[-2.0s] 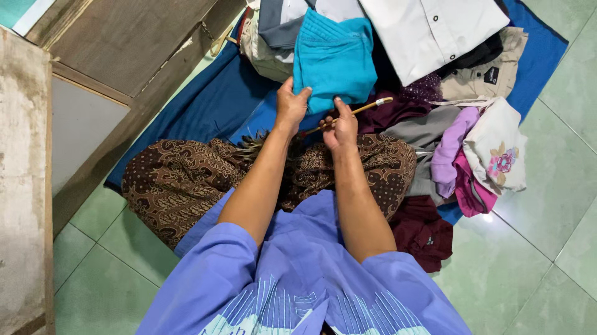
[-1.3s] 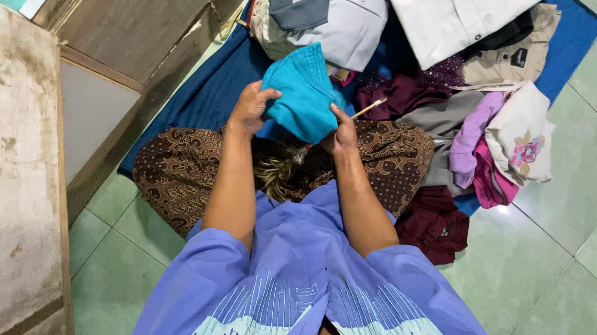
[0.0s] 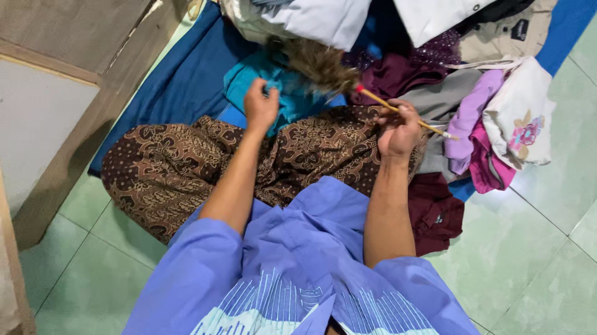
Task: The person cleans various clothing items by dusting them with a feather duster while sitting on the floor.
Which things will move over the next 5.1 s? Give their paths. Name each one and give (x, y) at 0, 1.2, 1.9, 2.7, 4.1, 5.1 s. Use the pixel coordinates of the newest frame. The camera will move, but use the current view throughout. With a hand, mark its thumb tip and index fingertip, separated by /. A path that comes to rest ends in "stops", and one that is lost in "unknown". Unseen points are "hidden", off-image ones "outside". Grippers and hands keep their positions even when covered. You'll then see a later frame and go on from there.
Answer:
turquoise shorts: (276, 90) (255, 94) (221, 102) (237, 102) (212, 120) (215, 119)
feather duster: (358, 88) (366, 105) stops
left hand: (274, 86)/(270, 87) (238, 118)/(232, 115) (200, 140)/(194, 142) (202, 116)/(152, 113) (167, 142)/(156, 131) (167, 136)/(160, 127)
right hand: (404, 107)/(394, 101) (415, 102)/(403, 98) (238, 70)/(244, 43) (164, 62)/(166, 49) (197, 159)/(193, 118) (230, 144)/(217, 135)

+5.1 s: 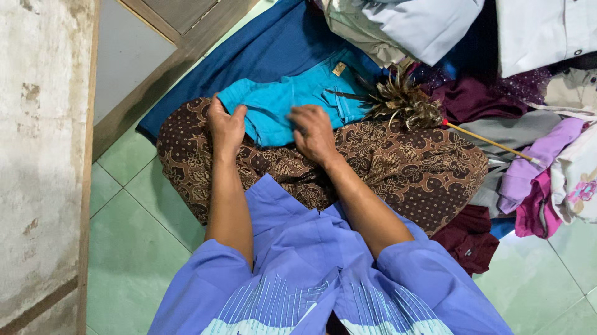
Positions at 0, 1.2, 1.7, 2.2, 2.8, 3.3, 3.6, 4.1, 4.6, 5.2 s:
turquoise shorts: (291, 100) (337, 92) (337, 93) (327, 88) (322, 95) (303, 98) (304, 97) (300, 109) (300, 106) (298, 96)
feather duster: (443, 122) (443, 122) (443, 122) (443, 122) (443, 122) (433, 125) (406, 102) (330, 102) (320, 90) (341, 70)
left hand: (243, 105)/(239, 95) (327, 123)/(318, 109) (317, 94)/(312, 95) (303, 81)/(301, 77) (303, 108)/(293, 89) (280, 98)/(278, 102) (282, 101)/(282, 102) (276, 102)/(275, 104) (278, 108)/(272, 98) (307, 118)/(304, 100)
right hand: (296, 127)/(287, 116) (365, 95)/(374, 95) (357, 104)/(393, 95) (348, 111)/(367, 93) (345, 114)/(360, 105) (402, 116)/(413, 98) (385, 92)/(387, 84) (352, 112)/(353, 108) (351, 108)/(350, 102) (360, 102)/(361, 94)

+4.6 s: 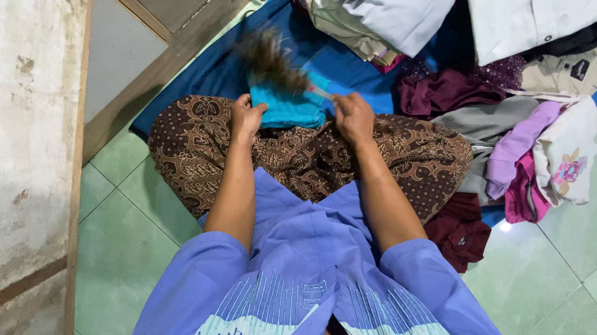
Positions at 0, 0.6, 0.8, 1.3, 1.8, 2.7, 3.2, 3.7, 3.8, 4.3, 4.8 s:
turquoise shorts: (287, 102) (284, 92) (284, 92) (284, 93) (285, 64) (276, 95) (274, 97) (275, 98) (276, 99) (275, 103) outside
feather duster: (306, 86) (327, 65) (326, 69) (325, 71) (351, 60) (329, 71) (342, 70) stops
left hand: (266, 105)/(259, 95) (294, 114)/(290, 95) (307, 122)/(310, 112) (303, 109)/(305, 112) (256, 51)/(262, 43) (253, 106)/(248, 97) (252, 103)/(247, 97) (256, 105)/(248, 98) (256, 106)/(248, 99) (255, 112)/(253, 101) (196, 22)/outside
right hand: (338, 102)/(338, 97) (347, 97)/(349, 88) (347, 99)/(347, 92) (346, 99)/(347, 91) (358, 94)/(357, 92) (344, 93)/(346, 94) (345, 98)/(355, 82) (298, 102)/(320, 87) (301, 109)/(320, 90) (295, 100)/(307, 65) outside

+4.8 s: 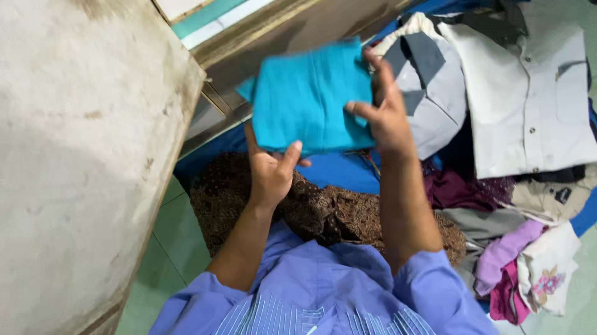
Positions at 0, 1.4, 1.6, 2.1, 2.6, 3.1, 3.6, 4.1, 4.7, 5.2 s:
turquoise shorts: (310, 99) outside outside outside outside outside outside outside outside outside
feather duster: (368, 156) (368, 156) (368, 156) (343, 170) (306, 173) (316, 134) (342, 98) (315, 86) (300, 78) (283, 78)
left hand: (296, 142)/(266, 111) (320, 96)/(290, 59) (349, 159)/(328, 130) (345, 183)/(338, 151) (302, 187)/(296, 183) (321, 146)/(326, 136) (338, 144)/(344, 126) (327, 146)/(334, 125) (317, 136)/(327, 132) (296, 125)/(304, 101)
right hand: (346, 111)/(364, 49) (310, 105)/(310, 95) (359, 153)/(370, 148) (349, 163)/(347, 168) (321, 190)/(355, 166) (347, 168)/(332, 161) (388, 154)/(376, 138) (369, 139)/(361, 126) (340, 139)/(340, 121) (326, 130)/(330, 115)

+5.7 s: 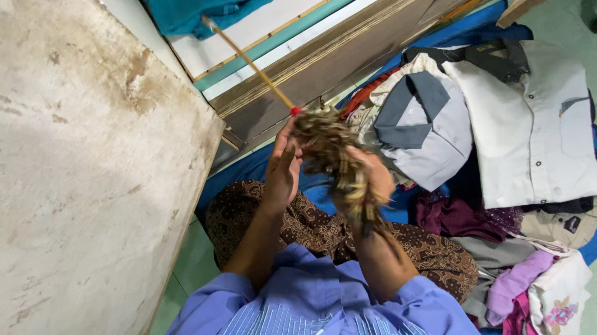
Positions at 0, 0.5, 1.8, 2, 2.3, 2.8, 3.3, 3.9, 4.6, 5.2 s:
turquoise shorts: (201, 13) (194, 16) (171, 10) (167, 10) hidden hidden hidden hidden hidden hidden
feather duster: (298, 114) (307, 97) (295, 85) (277, 88) (248, 71) (272, 74) (352, 184) (417, 230) (533, 236) (511, 219)
left hand: (291, 143)/(297, 118) (298, 145)/(298, 120) (295, 148)/(294, 123) (301, 155)/(300, 139) (291, 155)/(299, 140) (290, 167)/(305, 144) (336, 165)/(341, 150) (368, 212)/(372, 218) (463, 229)/(458, 226) (477, 231)/(471, 228)
right hand: (329, 154)/(343, 137) (349, 144)/(354, 130) (333, 137)/(344, 120) (310, 139)/(320, 121) (288, 122)/(287, 101) (318, 129)/(318, 110) (397, 214)/(385, 207) (398, 225)/(395, 217) (511, 228)/(510, 223) (494, 215)/(493, 207)

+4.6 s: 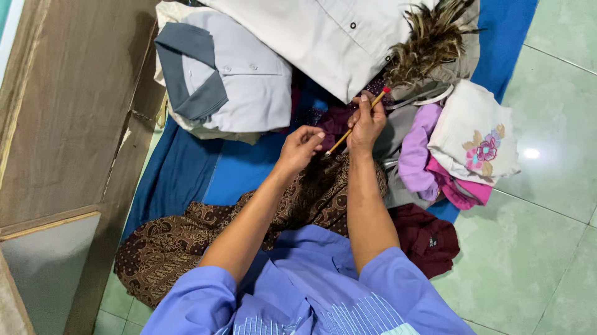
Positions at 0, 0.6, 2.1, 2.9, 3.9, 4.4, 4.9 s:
feather duster: (387, 89) (360, 89) (444, 174) (456, 182) (414, 183) (317, 172) (211, 228)
white garment with flower embroidery: (474, 133) (474, 133) (457, 136) (448, 138) (409, 132) (347, 152) (243, 187)
left hand: (322, 135)/(322, 134) (340, 125)/(339, 125) (430, 150)/(428, 141) (429, 143)/(421, 143) (367, 141)/(371, 143) (280, 176)/(292, 171) (208, 201)/(215, 195)
right hand: (364, 98)/(362, 94) (343, 99)/(339, 91) (427, 168)/(429, 168) (427, 170)/(439, 162) (374, 187)/(384, 173) (300, 203)/(297, 190) (217, 259)/(222, 232)

